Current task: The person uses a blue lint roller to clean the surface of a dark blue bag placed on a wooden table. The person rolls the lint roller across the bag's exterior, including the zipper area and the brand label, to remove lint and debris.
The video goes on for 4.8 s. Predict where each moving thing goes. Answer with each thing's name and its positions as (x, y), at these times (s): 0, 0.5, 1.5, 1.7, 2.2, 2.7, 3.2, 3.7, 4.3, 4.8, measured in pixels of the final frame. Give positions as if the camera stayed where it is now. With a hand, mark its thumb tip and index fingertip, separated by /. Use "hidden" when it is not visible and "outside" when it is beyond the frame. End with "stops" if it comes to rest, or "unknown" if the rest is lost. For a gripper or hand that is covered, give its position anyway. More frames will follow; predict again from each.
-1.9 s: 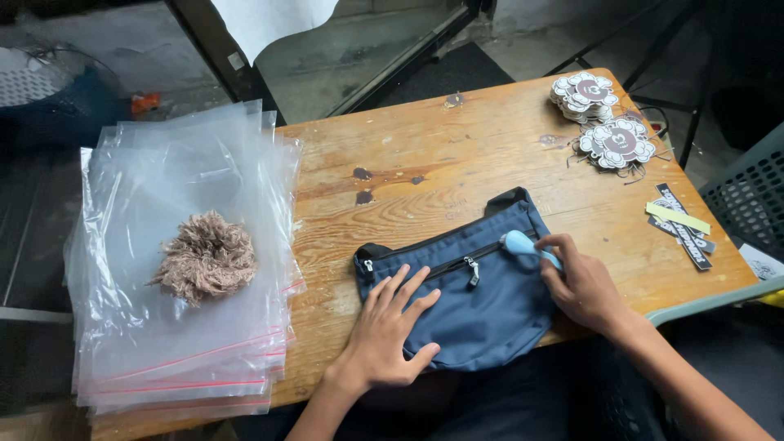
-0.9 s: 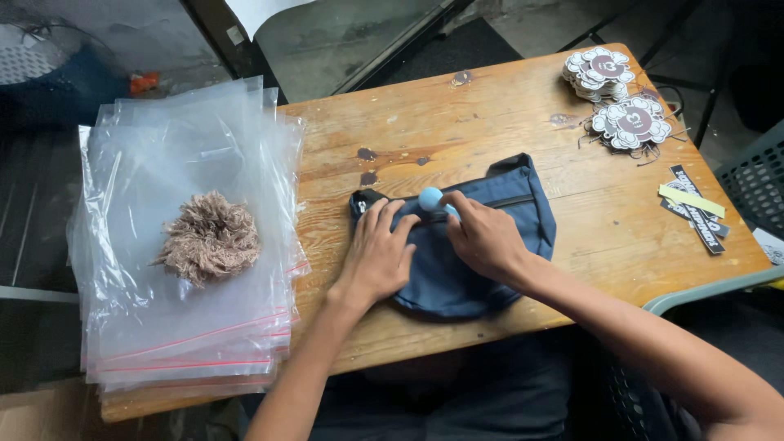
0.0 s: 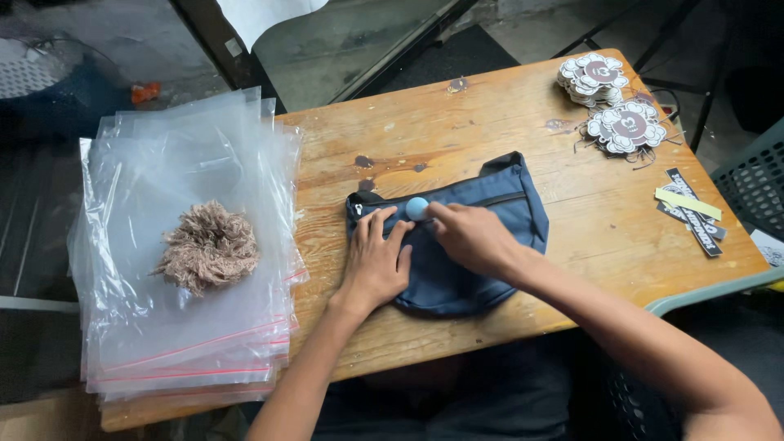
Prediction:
light blue lint brush: (428, 213) (544, 171) (426, 256) (416, 256) (395, 239) (450, 254) (489, 252) (544, 256) (518, 211) (454, 214)
left hand: (408, 248)/(410, 226) (407, 248)/(410, 226) (388, 243)/(412, 222) (377, 238)/(403, 216) (374, 222)/(390, 207) (416, 245)/(421, 218) (435, 264)/(445, 224) (439, 270)/(466, 243) (438, 273)/(459, 240) (439, 272)/(456, 240)
right hand: (446, 220)/(436, 209) (544, 189)/(542, 177) (439, 269)/(430, 255) (427, 271)/(420, 258) (406, 257)/(397, 243) (458, 270)/(450, 256) (498, 273)/(491, 261) (554, 271)/(545, 259) (530, 225)/(521, 214) (467, 225)/(459, 214)

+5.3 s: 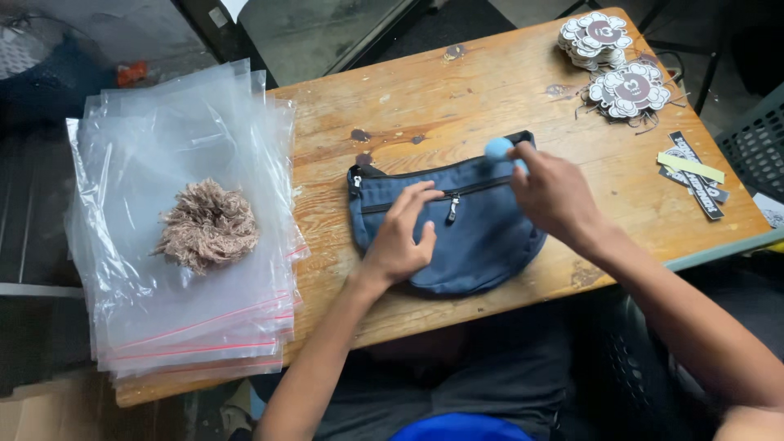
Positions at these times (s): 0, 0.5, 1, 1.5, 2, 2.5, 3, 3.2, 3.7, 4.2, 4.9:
light blue lint brush: (510, 157) (387, 199) (543, 156) (403, 253) (388, 254) (396, 237) (447, 213) (451, 282) (464, 252) (489, 196) (522, 227)
left hand: (426, 228)/(442, 193) (394, 234)/(388, 181) (387, 221)/(389, 182) (363, 205)/(383, 184) (368, 199)/(384, 182) (377, 203)/(387, 181) (394, 214)/(398, 187) (395, 216)/(399, 188) (428, 223)/(426, 190) (446, 224)/(447, 188) (464, 235)/(480, 193)
right hand: (514, 171)/(510, 157) (412, 217)/(395, 201) (543, 169)/(542, 155) (422, 266)/(409, 255) (406, 269)/(391, 260) (414, 250)/(403, 239) (459, 231)/(450, 217) (467, 288)/(451, 273) (479, 266)/(466, 247) (499, 211)/(491, 196) (531, 247)/(523, 232)

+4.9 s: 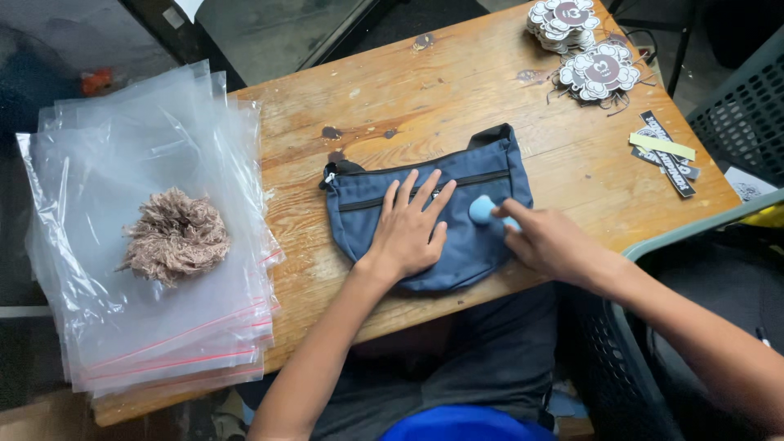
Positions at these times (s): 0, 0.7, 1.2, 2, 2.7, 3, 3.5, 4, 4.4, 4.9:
light blue lint brush: (497, 216) (505, 272) (473, 188) (542, 170) (510, 226) (545, 162) (556, 150) (525, 201) (500, 275) (481, 295)
left hand: (440, 227)/(453, 183) (440, 234)/(472, 191) (412, 221)/(401, 181) (382, 214)/(389, 184) (423, 234)/(430, 216) (480, 243)/(483, 236) (500, 216)/(495, 219) (484, 197)/(486, 204) (480, 194)/(478, 202) (475, 193)/(477, 201)
right hand: (507, 235)/(499, 220) (524, 275)/(508, 265) (480, 214)/(473, 198) (548, 185)/(544, 173) (517, 242)/(517, 227) (527, 196)/(549, 190) (516, 194)/(545, 176) (536, 222)/(530, 210) (516, 282)/(507, 272) (495, 301)/(489, 292)

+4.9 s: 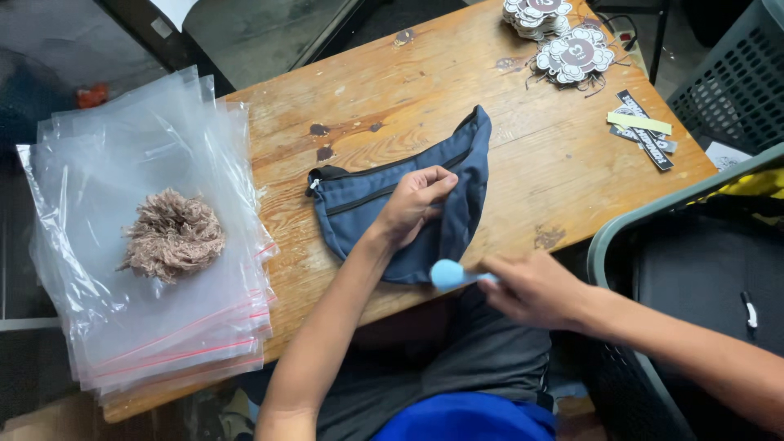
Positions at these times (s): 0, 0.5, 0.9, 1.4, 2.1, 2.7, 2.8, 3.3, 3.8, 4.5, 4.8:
dark blue zippered bag: (404, 205) (403, 204) (405, 207) (405, 207) (423, 189) (437, 182) (438, 180) (433, 170) (435, 177) (403, 212) (403, 210)
light blue lint brush: (468, 276) (471, 276) (451, 300) (494, 188) (512, 143) (441, 286) (449, 287) (521, 139) (472, 205) (496, 168) (442, 233)
left hand: (458, 179)/(461, 187) (456, 181)/(459, 190) (461, 182)/(465, 189) (454, 183)/(461, 181) (422, 228)/(420, 229) (439, 201)/(444, 206) (438, 199)/(442, 204) (463, 217)/(447, 212) (441, 179)/(440, 196) (399, 282)/(386, 275) (410, 264)/(395, 219)
right hand: (481, 280)/(476, 273) (488, 281)/(484, 274) (466, 296)/(459, 293) (468, 219)/(490, 207) (518, 158)/(524, 146) (456, 292)/(455, 285) (461, 290)/(463, 273) (485, 170)/(505, 165) (482, 225)/(479, 218) (507, 181)/(504, 163) (457, 235)/(447, 229)

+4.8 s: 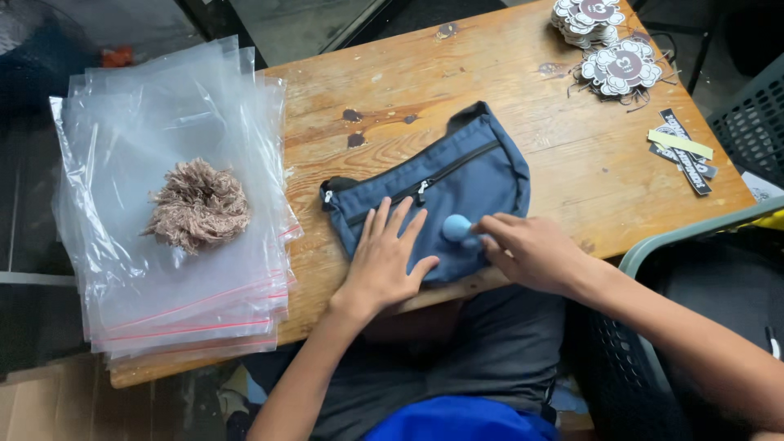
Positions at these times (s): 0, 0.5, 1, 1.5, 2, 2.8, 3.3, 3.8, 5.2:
light blue lint brush: (472, 233) (518, 143) (513, 130) (418, 169) (458, 170) (437, 216) (446, 203) (480, 201) (511, 263)
left hand: (434, 260)/(423, 213) (423, 261)/(424, 212) (419, 265)/(423, 209) (421, 261)/(376, 195) (423, 260)/(384, 201) (390, 218)/(398, 196) (386, 222)/(397, 199) (413, 223)/(396, 200) (426, 229)/(417, 190)
right hand: (487, 236)/(477, 229) (522, 162)/(520, 147) (518, 147)/(511, 133) (432, 179)/(419, 166) (469, 179)/(458, 171) (448, 234)/(442, 226) (453, 221)/(449, 210) (493, 218)/(483, 207) (529, 273)/(512, 257)

